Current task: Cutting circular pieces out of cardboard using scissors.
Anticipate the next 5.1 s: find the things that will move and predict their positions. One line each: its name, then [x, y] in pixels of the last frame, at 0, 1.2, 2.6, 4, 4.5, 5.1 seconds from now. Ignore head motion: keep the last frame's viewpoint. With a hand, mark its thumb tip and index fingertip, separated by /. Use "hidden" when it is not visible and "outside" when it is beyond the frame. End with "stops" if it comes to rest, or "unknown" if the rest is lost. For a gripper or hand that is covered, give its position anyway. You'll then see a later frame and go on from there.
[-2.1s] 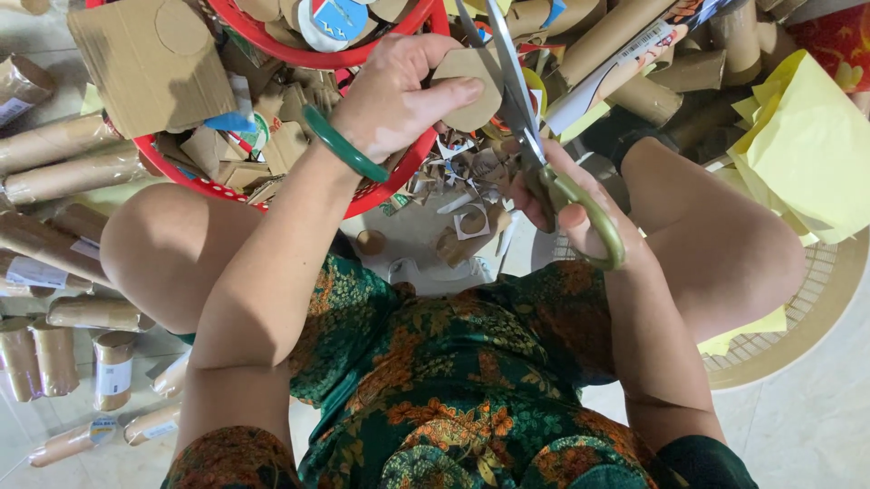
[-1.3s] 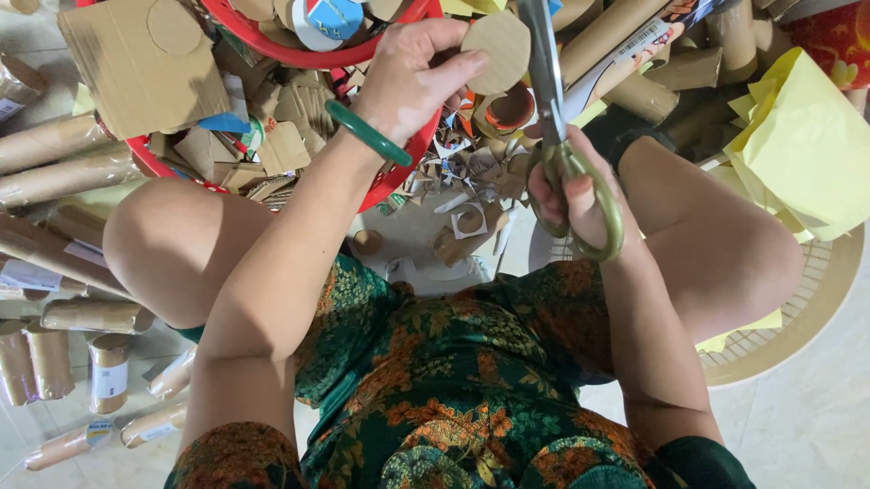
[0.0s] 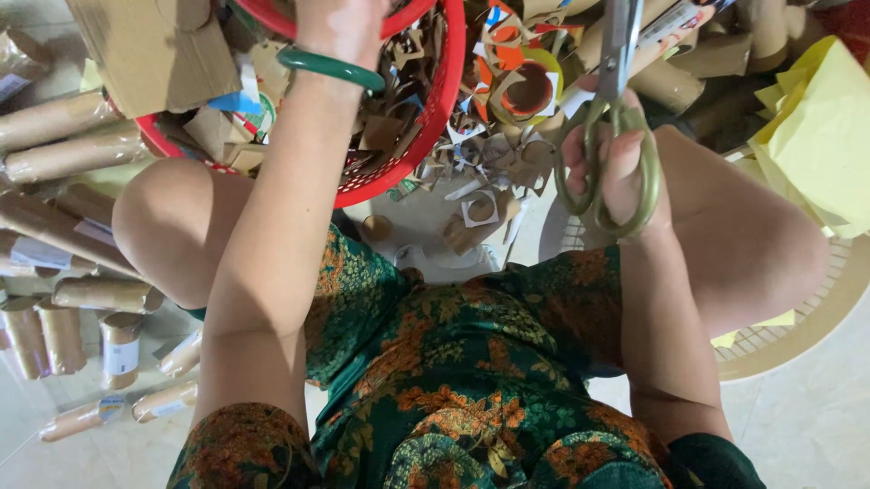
scissors with olive-gold handles: [609, 102] [548, 133] [547, 96] [536, 116] [540, 124] [543, 131]
brown cardboard piece: hidden [460, 49] outside [479, 7] [480, 31] [460, 38]
left hand: outside/[408, 8] [417, 60]/[425, 45] [443, 9]/outside [466, 24]/outside [470, 38]/[468, 0] [459, 35]/[465, 0]
right hand: [627, 138]/[580, 87] [578, 173]/[527, 100] [577, 144]/[522, 93] [544, 196]/[516, 78] [563, 209]/[528, 84] [565, 208]/[520, 123]

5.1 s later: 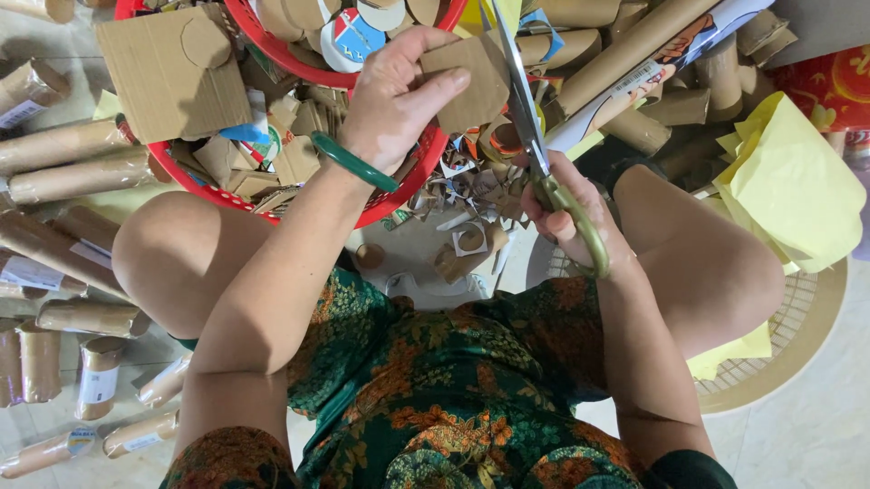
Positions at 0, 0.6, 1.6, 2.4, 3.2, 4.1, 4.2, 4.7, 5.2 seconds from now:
brown cardboard piece: [466, 83] [472, 89] [474, 89] [465, 88] [470, 72] [470, 76] [472, 73] [470, 89] [471, 105]
left hand: [465, 80]/[471, 52] [467, 78]/[464, 56] [475, 77]/[470, 60] [474, 72]/[465, 51] [480, 83]/[482, 49] [473, 87]/[484, 41] [475, 82]/[484, 45] [482, 95]/[490, 73] [483, 116]/[493, 89]
right hand: [561, 230]/[517, 157] [560, 226]/[521, 155] [556, 227]/[516, 154] [553, 233]/[522, 137] [557, 222]/[516, 130] [567, 209]/[513, 156] [563, 210]/[511, 150] [567, 213]/[509, 152] [571, 220]/[516, 151]

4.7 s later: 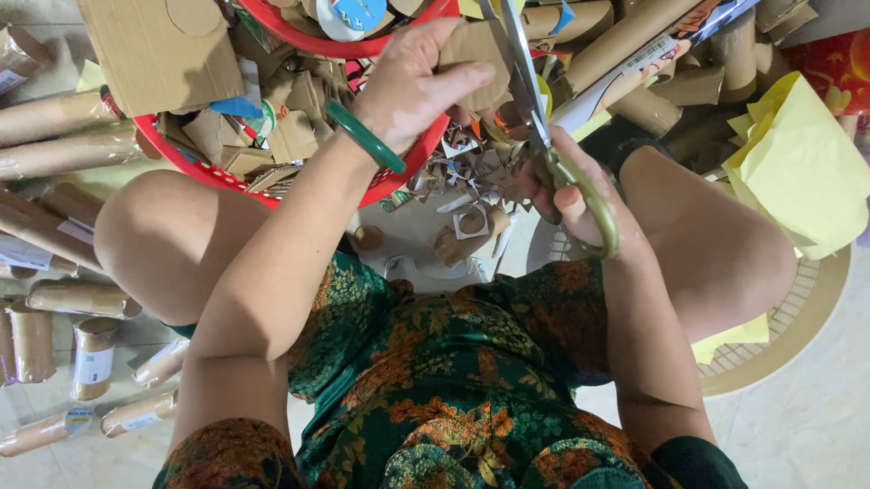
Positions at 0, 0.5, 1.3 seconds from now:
left hand: [488, 71]/[498, 47] [489, 94]/[500, 65] [483, 79]/[489, 54]

